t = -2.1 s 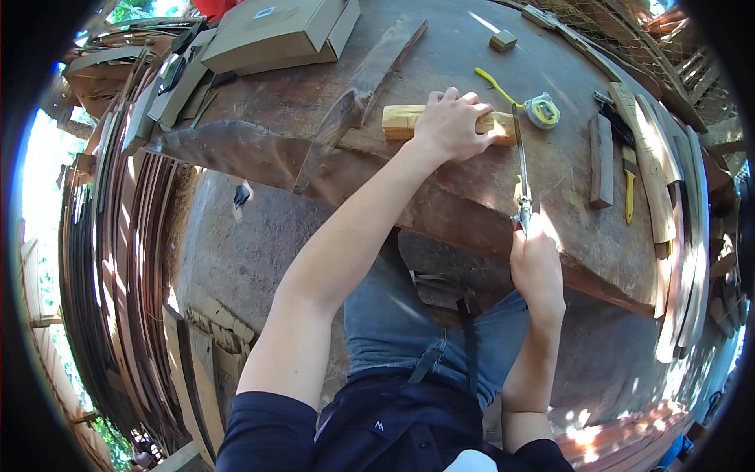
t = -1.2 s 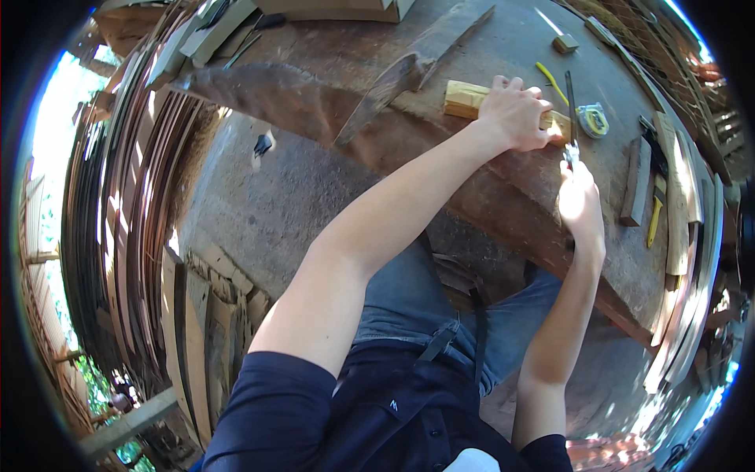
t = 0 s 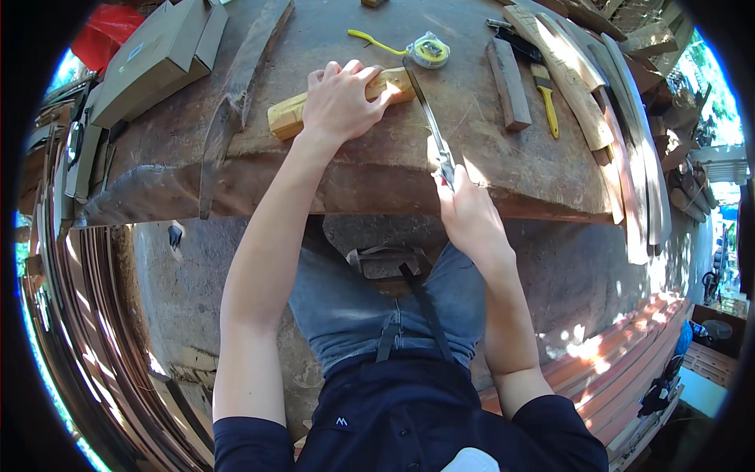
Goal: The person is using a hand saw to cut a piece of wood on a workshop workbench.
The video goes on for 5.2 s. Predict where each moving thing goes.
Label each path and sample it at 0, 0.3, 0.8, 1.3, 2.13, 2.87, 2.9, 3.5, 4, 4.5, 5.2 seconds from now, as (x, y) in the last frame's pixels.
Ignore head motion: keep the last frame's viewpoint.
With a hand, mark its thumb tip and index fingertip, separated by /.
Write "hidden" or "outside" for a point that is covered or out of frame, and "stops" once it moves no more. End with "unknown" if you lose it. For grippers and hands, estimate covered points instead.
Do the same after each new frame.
hand saw with black handle: (440, 144) (422, 93) (469, 156) (465, 163) (451, 131) (458, 129) (455, 129) (447, 135) (441, 131) (444, 123) (442, 112)
yellowish wood block: (342, 101) (347, 99) (353, 101) (363, 116) (361, 95) (363, 95) (362, 94) (359, 96) (357, 89) stops
left hand: (393, 94)/(376, 71) (399, 94)/(383, 70) (409, 100)/(395, 71) (417, 97)/(399, 77) (415, 94)/(396, 63) (416, 90)/(398, 58) (416, 90)/(398, 58) (414, 91)/(397, 59) (419, 93)/(396, 53) (412, 80)/(392, 54) (410, 71)/(390, 51)
right hand: (440, 175)/(448, 174) (426, 129)/(433, 133) (469, 202)/(482, 193) (462, 209)/(474, 200) (455, 172)/(463, 173) (450, 166)/(456, 169) (450, 166)/(456, 169) (446, 180)/(454, 165) (440, 174)/(447, 170) (440, 163)/(452, 165) (438, 155)/(451, 154)

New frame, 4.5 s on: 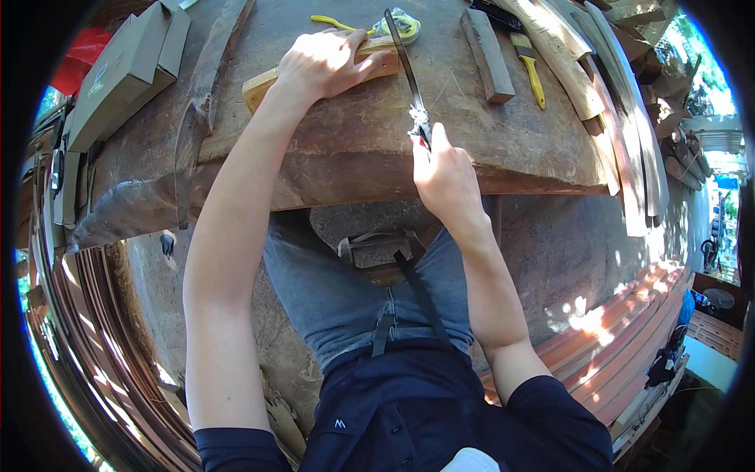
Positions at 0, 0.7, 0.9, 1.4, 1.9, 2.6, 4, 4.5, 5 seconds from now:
hand saw with black handle: (416, 100) (413, 89) (416, 88) (410, 93) (414, 103) (422, 107) (407, 69) (412, 84) (420, 98)
left hand: (378, 59)/(356, 34) (376, 49)/(354, 31) (376, 49)/(353, 32) (369, 53)/(359, 32) (363, 52)/(357, 33) (358, 48)/(365, 33) (375, 56)/(354, 36) stops
right hand: (415, 143)/(429, 144) (413, 135)/(427, 132) (417, 135)/(429, 131) (412, 140)/(427, 138) (416, 151)/(427, 144) (422, 155)/(430, 149) (412, 122)/(423, 120) (415, 133)/(426, 129) (423, 149)/(434, 145)

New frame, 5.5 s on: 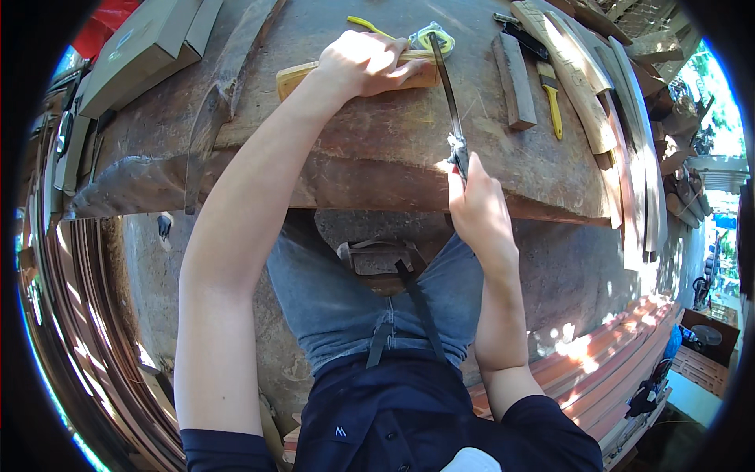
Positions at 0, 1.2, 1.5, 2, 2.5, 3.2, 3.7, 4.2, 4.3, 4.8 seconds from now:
hand saw with black handle: (455, 120) (453, 125) (443, 98) (443, 113) (485, 159) (451, 126) (451, 128) (453, 131) (459, 145) (459, 132)
left hand: (412, 67)/(394, 42) (423, 78)/(397, 60) (421, 78)/(393, 60) (410, 74)/(387, 60) (416, 68)/(385, 56) (408, 68)/(388, 54) (387, 65)/(397, 53) (404, 69)/(391, 49) (411, 67)/(397, 49) (413, 69)/(399, 47)
right hand: (449, 166)/(459, 167) (453, 172)/(455, 169) (441, 148)/(454, 137) (447, 168)/(459, 157) (477, 204)/(484, 204) (451, 174)/(459, 165) (451, 176)/(459, 166) (450, 184)/(463, 174) (456, 193)/(469, 178) (454, 180)/(466, 176)

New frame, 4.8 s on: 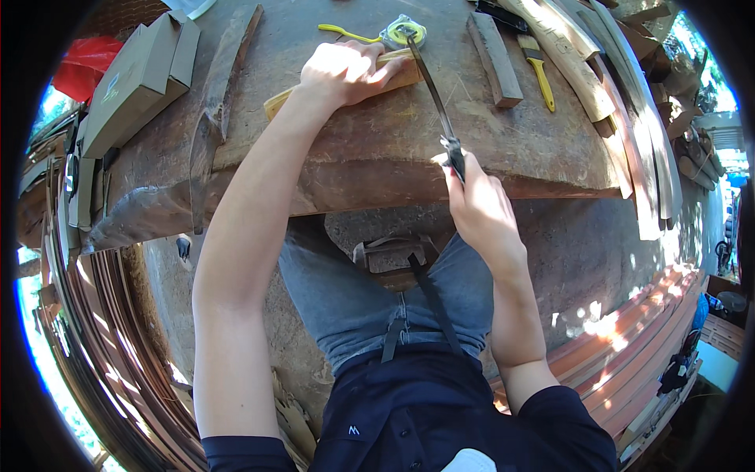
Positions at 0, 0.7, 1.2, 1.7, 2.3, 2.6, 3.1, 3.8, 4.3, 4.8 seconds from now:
hand saw with black handle: (445, 122) (454, 132) (438, 110) (422, 113) (431, 110) (441, 123) (427, 117) (441, 116) (439, 120) (425, 105)
left hand: (393, 66)/(377, 47) (393, 69)/(376, 47) (400, 74)/(379, 55) (384, 77)/(366, 57) (391, 78)/(379, 58) (392, 75)/(382, 57) (384, 71)/(369, 53) (394, 66)/(372, 57) stops
right hand: (446, 169)/(459, 164) (452, 183)/(462, 171) (442, 160)/(452, 158) (424, 148)/(436, 145) (435, 151)/(448, 150) (441, 163)/(456, 161) (427, 158)/(442, 148) (443, 160)/(457, 153) (439, 161)/(454, 154) (425, 146)/(439, 141)

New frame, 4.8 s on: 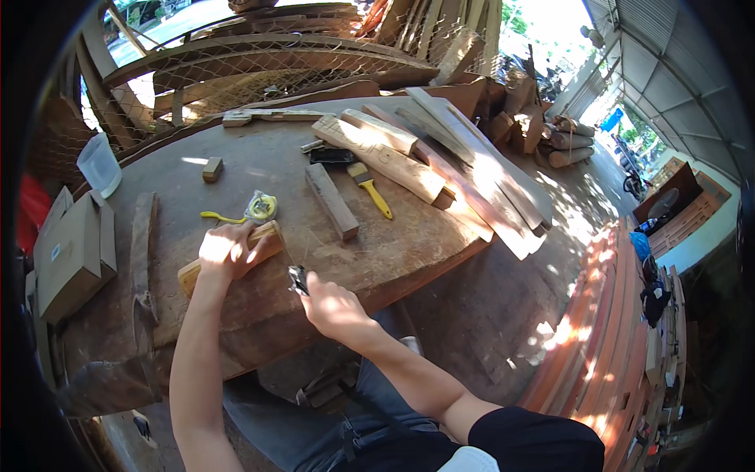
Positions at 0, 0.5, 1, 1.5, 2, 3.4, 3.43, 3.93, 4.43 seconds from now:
hand saw with black handle: (291, 262) (284, 254) (287, 251) (291, 260) (293, 264) (294, 268) (299, 273) (293, 264) (284, 245)
right hand: (302, 294)/(312, 286) (297, 285)/(308, 278) (297, 284)/(308, 277) (304, 293)/(314, 284) (305, 298)/(315, 291) (308, 303)/(319, 292) (311, 308)/(323, 297) (306, 300)/(317, 291) (294, 277)/(306, 274)

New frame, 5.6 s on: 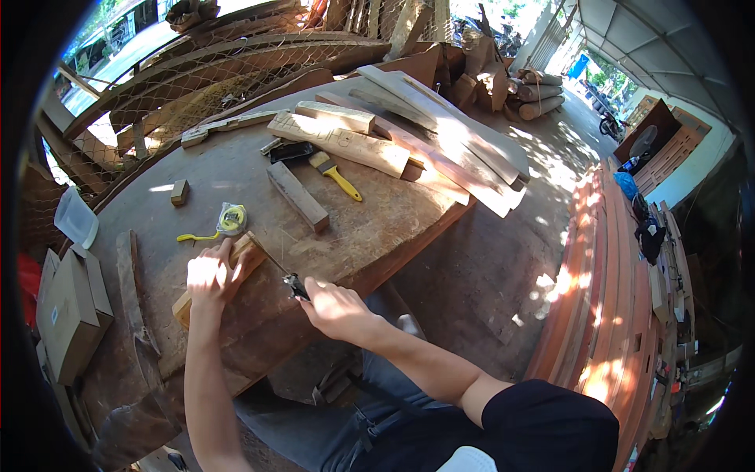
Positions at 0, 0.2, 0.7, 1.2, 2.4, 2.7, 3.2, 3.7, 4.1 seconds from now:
hand saw with black handle: (284, 273) (278, 263) (281, 270) (272, 262) stops

